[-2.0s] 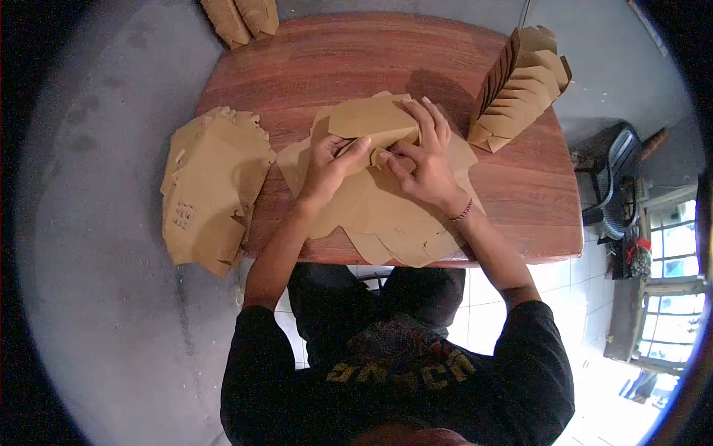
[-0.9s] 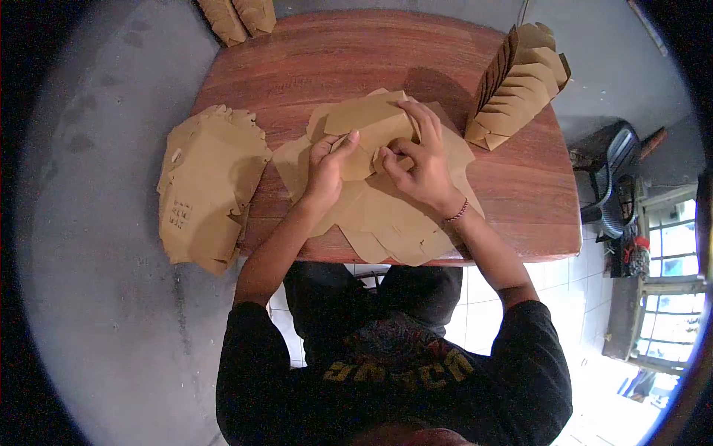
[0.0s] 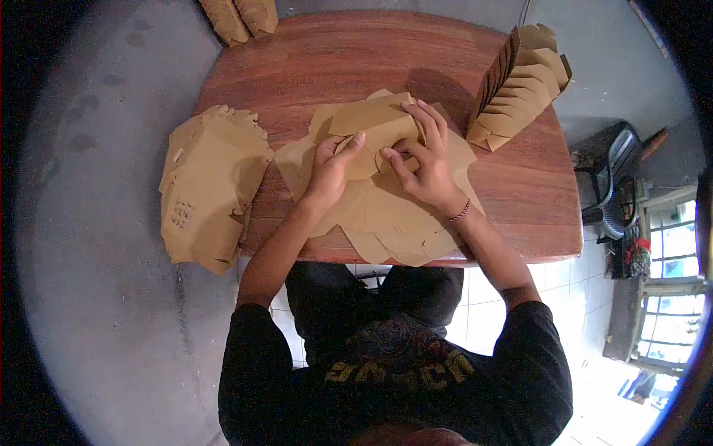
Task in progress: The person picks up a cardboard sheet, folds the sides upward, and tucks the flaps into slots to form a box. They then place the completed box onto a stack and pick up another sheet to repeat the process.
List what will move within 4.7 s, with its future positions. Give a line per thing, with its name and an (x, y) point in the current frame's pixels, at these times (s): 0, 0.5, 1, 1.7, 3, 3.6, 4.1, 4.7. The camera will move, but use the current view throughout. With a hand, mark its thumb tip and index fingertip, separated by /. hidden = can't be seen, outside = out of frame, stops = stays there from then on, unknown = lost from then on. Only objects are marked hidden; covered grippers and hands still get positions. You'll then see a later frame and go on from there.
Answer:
brown cardboard takeout box: (373, 133) (377, 145) (375, 145) (377, 145) (411, 105) (387, 118) (372, 117) (373, 116)
left hand: (359, 133)/(367, 128) (357, 139)/(366, 132) (359, 140)/(367, 133) (337, 143)/(364, 130) (348, 193)/(310, 111) (389, 179)/(366, 132) (367, 157)/(342, 114) (368, 166)/(336, 109)
right hand: (387, 157)/(399, 142) (389, 171)/(404, 105) (392, 157)/(404, 110) (393, 158)/(408, 105) (460, 104)/(424, 99) (424, 130)/(383, 129) (402, 145)/(407, 104) (406, 149)/(405, 106)

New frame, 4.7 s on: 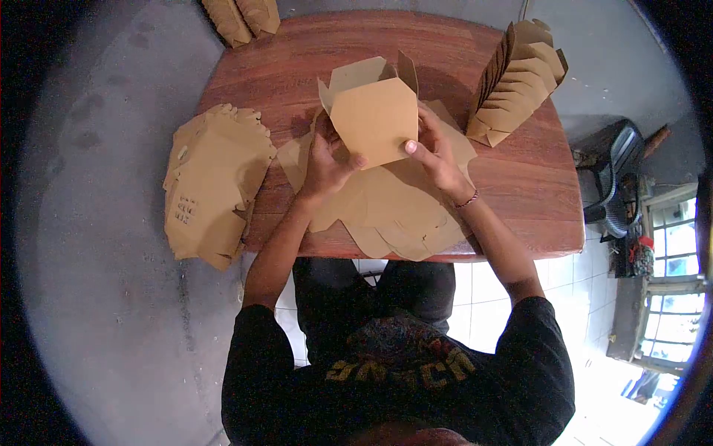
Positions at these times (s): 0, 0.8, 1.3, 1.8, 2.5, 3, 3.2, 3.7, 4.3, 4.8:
brown cardboard takeout box: (372, 111) (383, 107) (593, 10) (559, 25) (542, 34) (551, 29) (553, 38) (548, 43) stops
left hand: (367, 160)/(336, 106) (388, 167)/(335, 122) (518, 67)/(502, 33) (524, 71)/(524, 55) (521, 69)/(516, 55) (532, 97)/(518, 56) (539, 102)/(520, 57) (530, 122)/(490, 52) (523, 114)/(489, 62) (495, 172)/(482, 96)
right hand: (404, 142)/(404, 102) (386, 169)/(439, 88) (627, 29)/(599, 7) (569, 30)/(576, 16) (540, 66)/(564, 19) (554, 6)/(547, 13) (544, 34)/(535, 40) (532, 53)/(531, 54) (538, 64)/(528, 57) (541, 35)/(537, 38)

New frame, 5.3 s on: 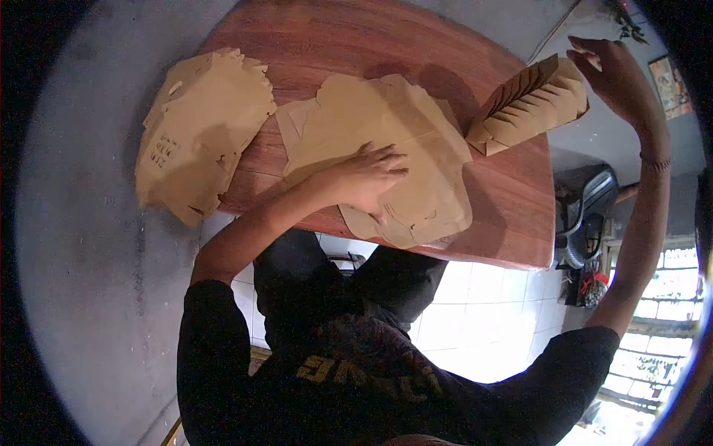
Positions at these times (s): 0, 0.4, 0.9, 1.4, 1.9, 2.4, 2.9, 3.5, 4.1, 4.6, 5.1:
brown cardboard box blank: (362, 139) (364, 141) (372, 116) (384, 108) (380, 117) (380, 112) (385, 118) (408, 76) (385, 86) (393, 90) (392, 89)
left hand: (376, 222)/(405, 172) (384, 209)/(408, 186) (379, 166)/(421, 144) (379, 134)/(400, 91) (376, 133)/(374, 117) (367, 126)/(379, 116) (374, 134)/(370, 123) (373, 59)/(372, 26) (334, 51)/(312, 37) (369, 128)/(355, 64) (370, 132)/(361, 92)
right hand: (576, 54)/(572, 39) (484, 154)/(473, 127) (440, 166)/(430, 146) (440, 125)/(434, 118) (438, 121)/(432, 120) (435, 109)/(430, 103) (431, 144)/(429, 113) (463, 101)/(460, 94) (434, 98)/(435, 99) (438, 103)/(445, 105) (442, 105)/(442, 103)

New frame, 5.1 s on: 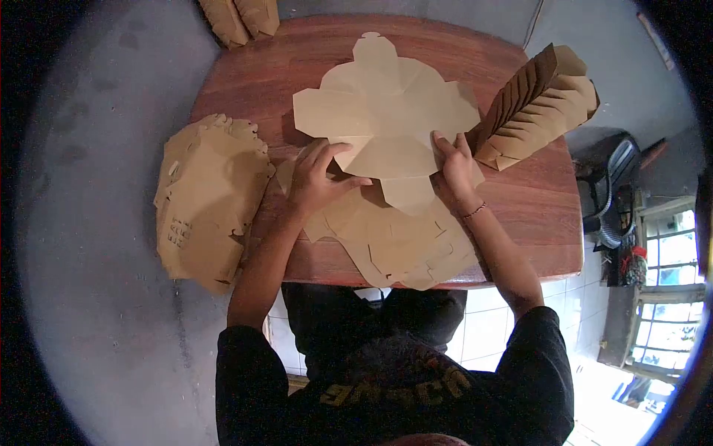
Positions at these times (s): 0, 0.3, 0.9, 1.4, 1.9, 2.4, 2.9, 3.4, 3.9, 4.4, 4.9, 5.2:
brown cardboard box blank: (388, 117) (386, 110) (362, 120) (369, 114) (384, 132) (389, 149) (390, 161) (391, 165) (393, 165) (392, 165) (405, 165) (401, 161)
left hand: (367, 183)/(347, 144) (345, 162)/(339, 148) (313, 127)/(307, 129) (328, 142)/(319, 145) (345, 160)/(347, 155) (374, 179)/(373, 167) (370, 175)/(375, 162) (367, 174)/(380, 163) (365, 176)/(382, 163) (365, 177)/(382, 165) (384, 189)/(398, 169) (375, 170)/(373, 147)
right hand: (437, 133)/(439, 127) (439, 128)/(437, 125) (430, 137)/(457, 102) (413, 153)/(434, 110) (403, 176)/(405, 146) (398, 178)/(393, 174) (392, 182)/(390, 175) (395, 181)/(394, 182) (396, 178)/(396, 184) (393, 177)/(395, 171) (409, 172)/(402, 152) (406, 168)/(401, 151)

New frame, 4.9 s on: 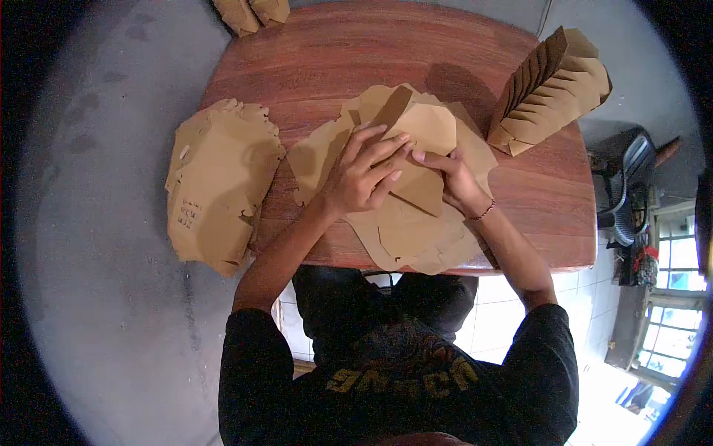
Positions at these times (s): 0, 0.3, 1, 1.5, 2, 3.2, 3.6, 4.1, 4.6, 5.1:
brown cardboard box blank: (414, 145) (412, 141) (370, 113) (396, 112) (397, 124) (378, 129) (381, 129) (381, 133) (374, 130) (405, 110)
left hand: (394, 169)/(407, 149) (384, 150)/(382, 127) (340, 120)/(334, 120) (363, 133)/(353, 125) (370, 152)/(362, 118) (387, 169)/(384, 141) (386, 163)/(380, 137) (387, 174)/(387, 148) (385, 161)/(388, 153) (379, 151)/(308, 89)
right hand: (418, 152)/(411, 132) (416, 147)/(411, 131) (417, 148)/(431, 114) (415, 144)/(426, 132) (431, 150)/(424, 137) (408, 151)/(420, 114) (405, 151)/(403, 130) (408, 158)/(404, 129) (411, 155)/(406, 142) (429, 135)/(430, 132)

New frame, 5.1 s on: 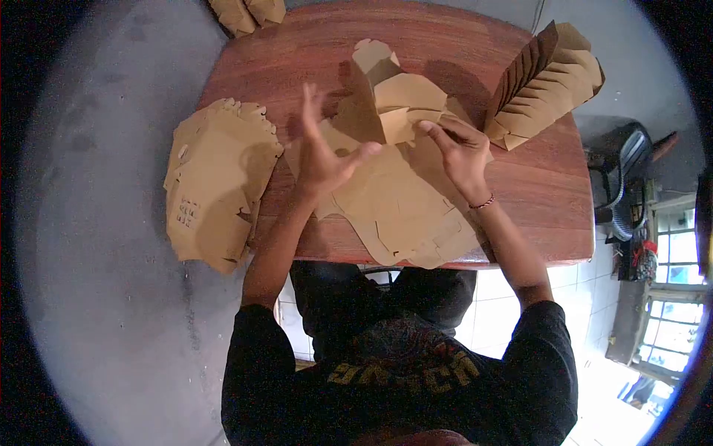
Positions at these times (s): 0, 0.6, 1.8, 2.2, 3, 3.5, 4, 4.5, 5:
brown cardboard takeout box: (574, 42) (574, 42) (574, 42) (574, 42) (564, 37) (566, 36) (556, 29) (562, 34) (563, 35)
brown cardboard box blank: (399, 100) (367, 116) (371, 109) stops
left hand: (375, 146)/(305, 86) (374, 173)/(365, 142) (300, 112)/(321, 106) (516, 24)/(493, 37) (531, 50)/(534, 81) (535, 47)/(534, 78) (529, 31)/(543, 63) (535, 41)/(546, 72) (525, 35)/(532, 62)
right hand: (424, 129)/(425, 127) (401, 163)/(399, 144) (623, 157)/(572, 139) (597, 101)/(556, 85) (578, 93)/(542, 74) (572, 90)/(540, 72) (563, 88)/(538, 74) (561, 92)/(542, 77) (574, 92)/(548, 71)

